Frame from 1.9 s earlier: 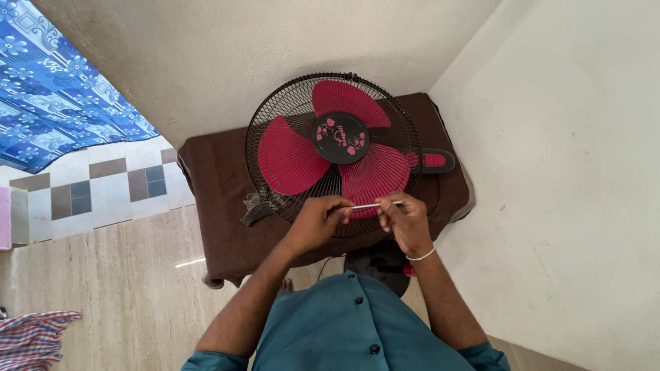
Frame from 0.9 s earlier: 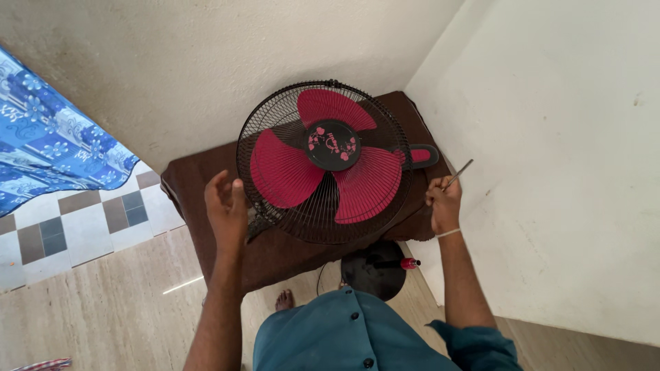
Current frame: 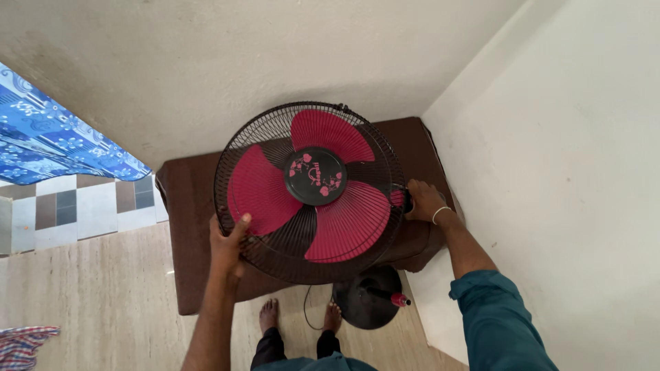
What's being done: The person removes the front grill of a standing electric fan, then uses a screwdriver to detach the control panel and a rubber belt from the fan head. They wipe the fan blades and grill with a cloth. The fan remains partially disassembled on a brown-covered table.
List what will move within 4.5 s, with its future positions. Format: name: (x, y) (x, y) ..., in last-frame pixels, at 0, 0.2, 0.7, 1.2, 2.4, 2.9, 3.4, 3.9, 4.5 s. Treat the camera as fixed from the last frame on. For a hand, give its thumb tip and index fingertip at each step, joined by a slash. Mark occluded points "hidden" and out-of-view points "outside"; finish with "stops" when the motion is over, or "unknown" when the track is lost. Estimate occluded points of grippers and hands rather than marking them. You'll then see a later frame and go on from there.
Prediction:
pink and black electric fan: (315, 182) (314, 186) (305, 189) (298, 189) (311, 187) (316, 192) (314, 181) (316, 181) (341, 193)
thin metal screwdriver: hidden hidden hidden hidden (276, 287) (266, 262) (262, 245) (263, 254) (438, 273)
black grill rim band: (342, 107) (355, 118) (376, 150) (383, 183) (376, 254) (351, 280) (345, 276) (340, 279) (372, 299)
left hand: (246, 218)/(230, 208) (241, 210)/(233, 197) (227, 173)/(229, 160) (228, 138)/(231, 136) (248, 143)/(231, 133) (263, 134)/(249, 129) (281, 129)/(256, 111) (282, 129)/(259, 111) (255, 270)/(244, 231)
right hand: (407, 216)/(410, 192) (406, 233)/(412, 212) (373, 282)/(393, 264) (326, 308)/(351, 298) (247, 309)/(272, 301) (240, 285)/(256, 272) (238, 263)/(251, 253) (249, 268)/(258, 253) (442, 259)/(423, 250)

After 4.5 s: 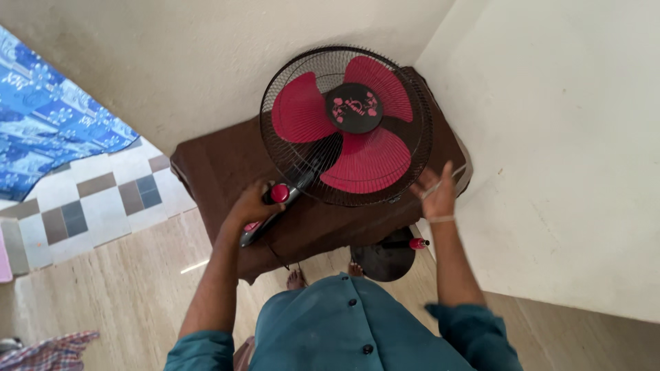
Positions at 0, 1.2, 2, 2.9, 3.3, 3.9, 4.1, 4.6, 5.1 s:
pink and black electric fan: (351, 117) (370, 117) (378, 116) stops
thin metal screwdriver: (445, 179) (456, 148) (469, 157) (473, 185) (454, 219) (390, 233) (369, 233) (363, 222) (366, 217)
left hand: (283, 206)/(265, 174) (321, 169)/(321, 139) (301, 170)/(299, 143) (313, 218)/(311, 201) (364, 233)/(364, 228) (367, 242)/(377, 236) (350, 238)/(354, 238) (343, 226)/(346, 223) (348, 221)/(350, 219)
right hand: (448, 164)/(429, 165) (437, 138)/(432, 139) (455, 150)/(444, 151) (478, 173)/(457, 173) (461, 210)/(444, 218) (384, 231)/(376, 239) (385, 231)/(379, 232) (407, 223)/(400, 220) (417, 217)/(410, 213)

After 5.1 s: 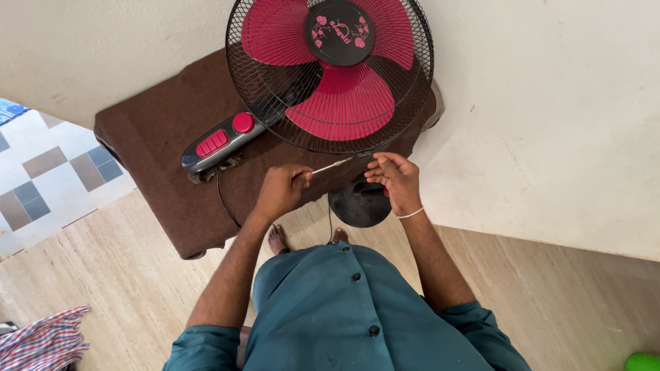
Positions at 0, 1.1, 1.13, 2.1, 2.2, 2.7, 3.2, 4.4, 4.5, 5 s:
thin metal screwdriver: (328, 167) (330, 164) (330, 164) (340, 161) (339, 161) (338, 159) (338, 160) (335, 171) (334, 168) (340, 162)
left hand: (309, 174)/(311, 171) (315, 168)/(312, 169) (315, 168)/(312, 169) (318, 171)/(323, 166) (316, 166)/(323, 163) (323, 165)/(323, 161) (318, 165)/(319, 163) (315, 175)/(318, 170) (312, 171)/(313, 167) (319, 166)/(319, 162)
right hand: (383, 159)/(375, 157) (375, 155)/(369, 158) (374, 155)/(369, 158) (371, 150)/(368, 161) (371, 149)/(369, 161) (372, 146)/(369, 156) (379, 142)/(370, 155) (362, 169)/(359, 171) (372, 163)/(370, 165) (386, 151)/(378, 154)

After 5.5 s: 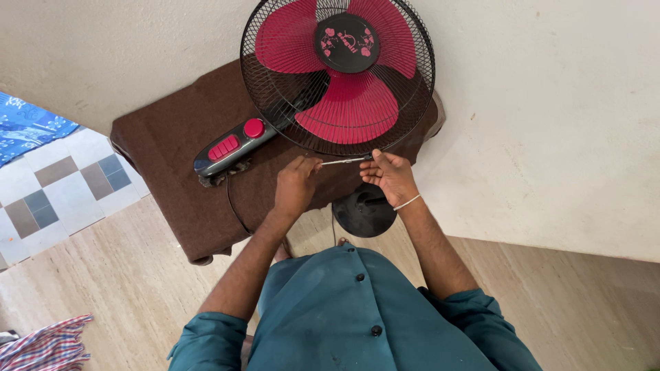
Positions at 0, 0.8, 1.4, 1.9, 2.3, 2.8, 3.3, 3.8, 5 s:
right hand: (376, 151)/(369, 158) (370, 150)/(365, 159) (390, 138)/(363, 161) (386, 138)/(366, 161) stops

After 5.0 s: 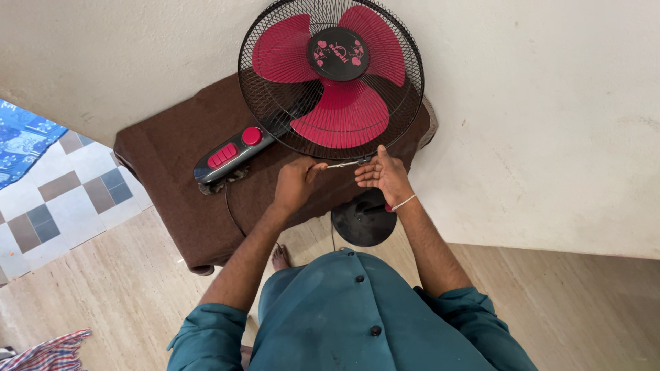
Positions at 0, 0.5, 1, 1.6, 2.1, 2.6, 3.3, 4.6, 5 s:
thin metal screwdriver: (338, 165) (339, 165) (338, 165) (337, 167) (334, 168) (336, 170) (332, 169) (281, 147) (284, 145)
black grill rim band: (364, 160) (364, 160) (364, 160) (364, 160) (364, 160) (364, 160) (364, 160) (368, 151) (373, 149)
left hand: (326, 165)/(316, 166) (325, 165)/(316, 166) (329, 170)/(320, 170) (325, 164)/(318, 171) (327, 172)/(322, 172) (326, 168)/(321, 172) (319, 168)/(315, 180) (311, 147)/(296, 153) (316, 145)/(298, 148)
right hand: (383, 145)/(366, 167) (383, 145)/(367, 166) (384, 144)/(367, 166) (382, 145)/(366, 166) (381, 146)/(364, 165) (391, 147)/(361, 161) (391, 148)/(362, 158) (391, 136)/(389, 142) (394, 137)/(401, 135)

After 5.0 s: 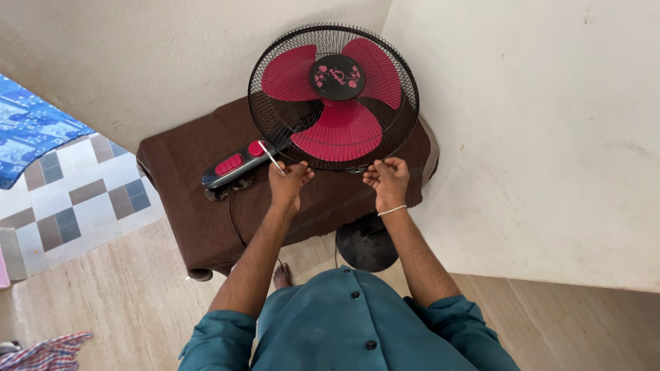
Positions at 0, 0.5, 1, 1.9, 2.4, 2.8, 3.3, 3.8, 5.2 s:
thin metal screwdriver: (272, 159) (273, 160) (267, 141) (360, 68) (367, 142) (273, 208) (194, 182) (184, 157) (177, 157)
black grill rim band: (355, 170) (356, 169) (356, 161) (390, 67) (400, 134) (351, 199) (231, 193) (227, 198) (265, 207)
left hand: (303, 161)/(286, 163) (304, 162)/(288, 164) (301, 147)/(287, 149) (375, 108)/(363, 94) (357, 197)/(353, 174) (265, 239)/(262, 246) (151, 197)/(177, 220) (175, 162)/(173, 155) (194, 182)/(191, 180)
right hand: (377, 161)/(384, 160) (387, 158)/(397, 153) (385, 163)/(398, 142) (394, 166)/(393, 161) (329, 236)/(325, 226) (264, 293)/(254, 281) (176, 289)/(183, 280) (177, 230)/(185, 222) (220, 143)/(232, 146)

